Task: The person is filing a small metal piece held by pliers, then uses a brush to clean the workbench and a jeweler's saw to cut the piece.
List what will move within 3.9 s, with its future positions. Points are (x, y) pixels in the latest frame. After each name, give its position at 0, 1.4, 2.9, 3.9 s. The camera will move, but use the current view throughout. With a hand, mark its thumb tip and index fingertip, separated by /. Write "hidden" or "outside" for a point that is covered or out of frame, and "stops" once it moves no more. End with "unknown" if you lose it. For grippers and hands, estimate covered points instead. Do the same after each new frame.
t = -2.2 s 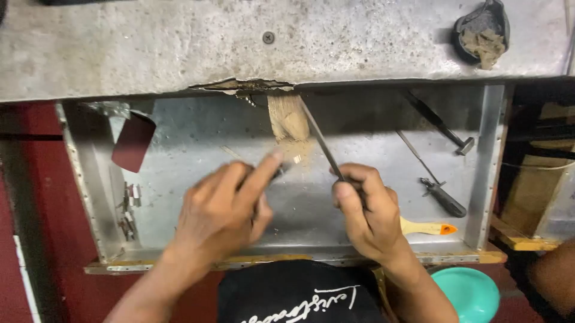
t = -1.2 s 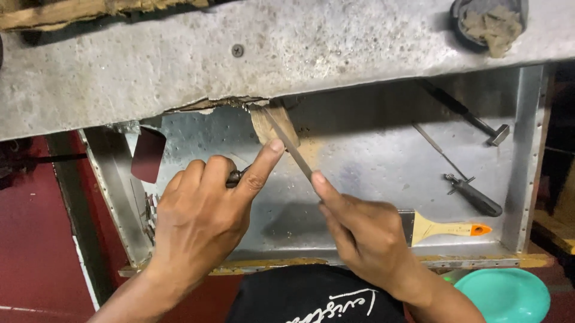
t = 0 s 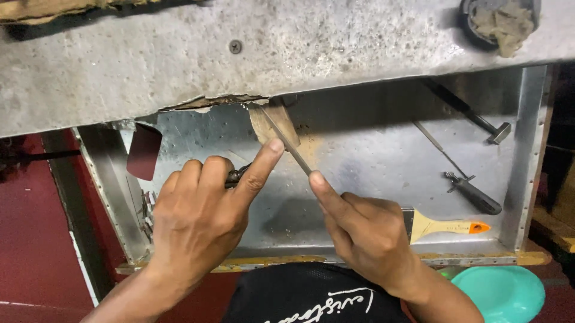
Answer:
long steel hand file: (300, 161) (320, 180) (320, 179) (307, 166)
left hand: (217, 175)/(275, 146) (217, 174)/(277, 144) (218, 172)/(276, 146) (226, 162)/(276, 146)
right hand: (331, 199)/(320, 179) (339, 213)/(340, 186) (339, 211)/(342, 186) (330, 200)/(331, 175)

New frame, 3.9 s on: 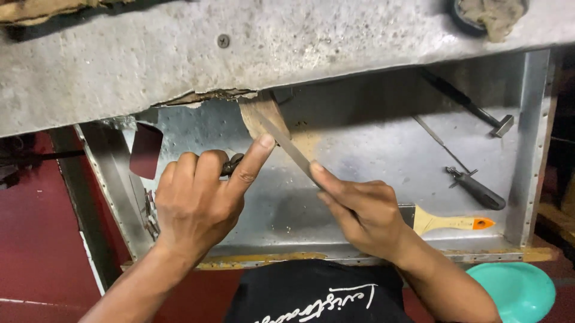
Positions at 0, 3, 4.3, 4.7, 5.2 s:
long steel hand file: (301, 161) (376, 156) (325, 160) (317, 144) (335, 166)
red-handled pliers: (231, 166) (247, 191) (238, 174) (239, 172) (242, 170)
tiny metal piece: (277, 144) (270, 150) (266, 135) stops
left hand: (220, 157)/(268, 141) (252, 204)/(253, 153) (241, 184)/(253, 133) stops
right hand: (326, 195)/(325, 170) (377, 201)/(362, 189) (337, 195)/(337, 170) (338, 181)/(336, 157) (351, 187)/(348, 168)

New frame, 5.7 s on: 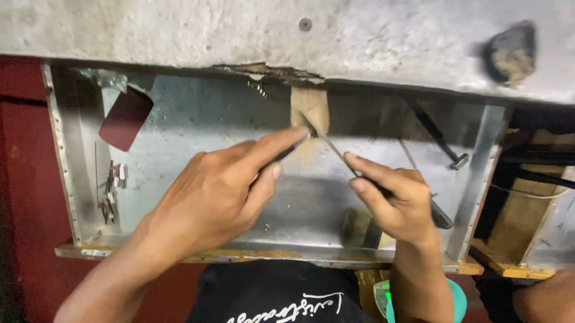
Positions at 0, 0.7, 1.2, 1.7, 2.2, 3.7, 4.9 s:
long steel hand file: (340, 157) (405, 156) (377, 156) (351, 145) (333, 161) (340, 151) (332, 163)
red-handled pliers: (277, 160) (288, 219) (293, 227) (284, 194) (270, 152) (263, 152) (268, 148)
tiny metal piece: (313, 134) (350, 191) (340, 193) (321, 159) (318, 135) stops
left hand: (278, 177)/(304, 135) (279, 237)/(314, 176) (280, 248)/(326, 190) (284, 207)/(305, 157) (260, 143)/(304, 124) (261, 153)/(299, 130) (255, 141)/(307, 129)
right hand: (352, 183)/(357, 158) (356, 193)/(350, 185) (348, 195)/(337, 184) (356, 191)/(353, 158) (353, 196)/(351, 181) (355, 194)/(360, 171) (349, 194)/(350, 178)

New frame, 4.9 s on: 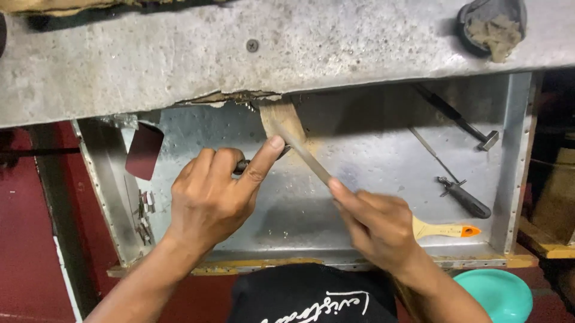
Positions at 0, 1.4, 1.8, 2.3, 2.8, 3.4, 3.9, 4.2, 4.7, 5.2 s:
long steel hand file: (317, 169) (306, 164) (308, 163) (330, 181) (323, 178) (309, 166) (320, 168) (324, 175) (338, 167) (333, 177)
red-handled pliers: (243, 166) (245, 168) (244, 167) (246, 166) (243, 167) (244, 166) (255, 173) (256, 179) (247, 179) (252, 167)
left hand: (233, 160)/(277, 142) (237, 160)/(278, 142) (235, 160)/(278, 141) (233, 159)/(279, 142) (238, 161)/(278, 143) (234, 159)/(278, 142) (259, 183)/(264, 144) (253, 195)/(269, 155) (246, 195)/(263, 153) (243, 186)/(269, 140)
right hand: (342, 197)/(335, 182) (330, 194)/(327, 179) (335, 196)/(333, 180) (346, 208)/(347, 191) (346, 208)/(345, 192) (338, 197)/(333, 180) (340, 202)/(341, 179) (341, 210)/(338, 181) (354, 211)/(353, 183) (350, 210)/(347, 183)

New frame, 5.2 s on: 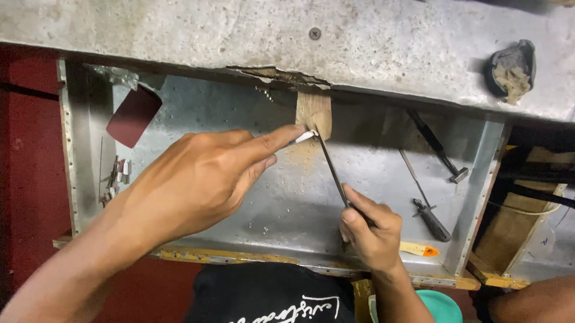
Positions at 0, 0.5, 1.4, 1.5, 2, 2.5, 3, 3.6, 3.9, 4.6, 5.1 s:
long steel hand file: (336, 179) (335, 170) (393, 178) (394, 178) (378, 161) (343, 176) (333, 165) (338, 175) (339, 177) (332, 168) (330, 171)
red-handled pliers: (279, 151) (280, 151) (291, 222) (291, 222) (284, 189) (270, 158) (273, 158) stops
tiny metal piece: (315, 133) (316, 134) (341, 215) (342, 215) (335, 182) (327, 142) stops
left hand: (264, 168)/(303, 129) (262, 166)/(304, 129) (286, 233)/(324, 203) (287, 233)/(325, 204) (280, 216)/(314, 172) (252, 156)/(316, 133) (248, 155)/(320, 129) stops
right hand: (346, 214)/(348, 188) (342, 205)/(347, 180) (338, 217)/(345, 205) (339, 216)/(347, 206) (354, 199)/(363, 174) (354, 217)/(358, 188) (346, 205)/(349, 179) (347, 214)/(350, 187) (348, 214)/(350, 187) (342, 210)/(346, 183) (340, 210)/(345, 183)

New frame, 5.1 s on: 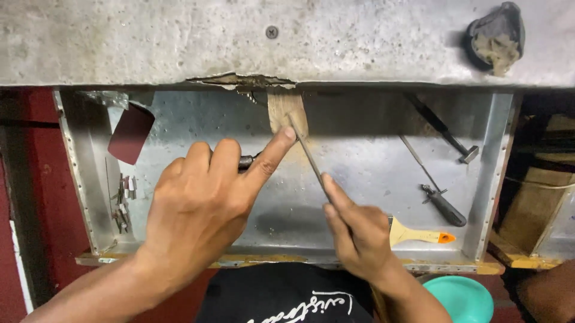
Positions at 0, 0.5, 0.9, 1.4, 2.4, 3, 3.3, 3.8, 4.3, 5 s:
long steel hand file: (314, 166) (307, 153) (316, 165) (323, 169) (329, 175) (315, 154) (344, 178) (327, 170) (331, 160) (313, 140)
right hand: (328, 205)/(330, 177) (327, 197)/(326, 168) (331, 204)/(331, 178) (337, 204)/(337, 176) (345, 208)/(349, 186) (333, 186)/(339, 167) (352, 202)/(359, 184) (347, 206)/(345, 178) (344, 196)/(347, 179) (339, 179)/(330, 167)

